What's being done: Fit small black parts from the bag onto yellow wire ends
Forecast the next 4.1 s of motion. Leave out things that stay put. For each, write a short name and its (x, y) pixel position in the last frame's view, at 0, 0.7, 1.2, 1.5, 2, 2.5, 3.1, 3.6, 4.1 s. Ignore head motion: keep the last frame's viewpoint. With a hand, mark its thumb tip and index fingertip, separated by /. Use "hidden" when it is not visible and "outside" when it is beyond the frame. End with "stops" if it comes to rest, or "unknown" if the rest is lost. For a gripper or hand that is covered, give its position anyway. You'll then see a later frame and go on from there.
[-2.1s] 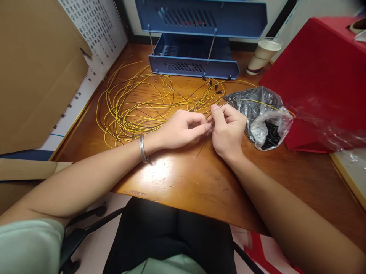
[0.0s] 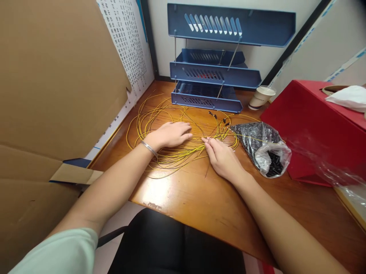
bundle of yellow and black wires: (172, 155) (171, 156) (169, 156) (170, 153) (168, 150) (170, 153) (178, 148) (177, 149) (184, 148)
left hand: (193, 136)/(191, 132) (190, 128)/(190, 123) unknown
right hand: (206, 145)/(204, 148) (211, 138)/(216, 147) (211, 138)/(215, 148) (210, 139)/(215, 148) (215, 139)/(218, 148) (220, 137)/(221, 146) (225, 135)/(221, 142) stops

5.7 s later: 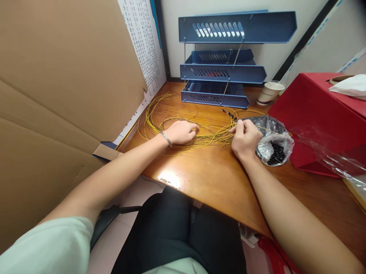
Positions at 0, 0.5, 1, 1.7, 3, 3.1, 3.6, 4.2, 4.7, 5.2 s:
bundle of yellow and black wires: (189, 142) (180, 141) (175, 139) (178, 140) (180, 140) (180, 141) (177, 139) (181, 139) (179, 140) (177, 139)
left hand: (194, 131)/(198, 131) (181, 120)/(179, 120) (165, 114)/(160, 112) (182, 130)/(179, 132) (182, 125)/(180, 124) (188, 129)/(187, 128) (180, 118)/(176, 116) (198, 121)/(191, 121) (175, 112)/(169, 108) (179, 119)/(174, 115)
right hand: (240, 121)/(233, 131) (207, 136)/(211, 144) (209, 136)/(214, 144) (213, 131)/(216, 139) (212, 132)/(216, 140) (212, 132)/(216, 141) (213, 131)/(220, 140) (213, 131)/(216, 139) (221, 126)/(226, 135) (221, 127)/(226, 136)

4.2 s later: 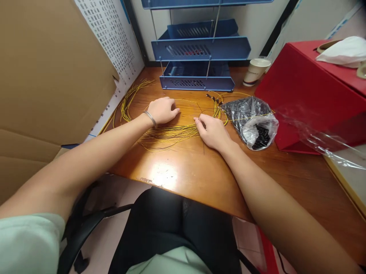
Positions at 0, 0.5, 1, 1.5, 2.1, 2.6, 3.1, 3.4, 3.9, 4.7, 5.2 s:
bundle of yellow and black wires: (163, 132) (161, 133) (159, 133) (158, 133) (148, 130) stops
left hand: (179, 110)/(173, 111) (153, 102)/(147, 98) (159, 110)/(155, 106) (160, 105)/(156, 104) (201, 139)/(204, 118) (201, 138)/(206, 118) (200, 131)/(202, 120) (206, 136)/(196, 129) (203, 131)/(194, 136) (200, 126)/(195, 134) (199, 129)/(195, 137)
right hand: (195, 120)/(200, 128) (203, 114)/(209, 123) (203, 115)/(209, 124) (204, 114)/(208, 123) (215, 105)/(211, 116) (215, 105)/(209, 115) (209, 109)/(208, 122) (205, 111)/(206, 124) (198, 111)/(199, 124) (198, 114)/(201, 123) (195, 117)/(200, 126)

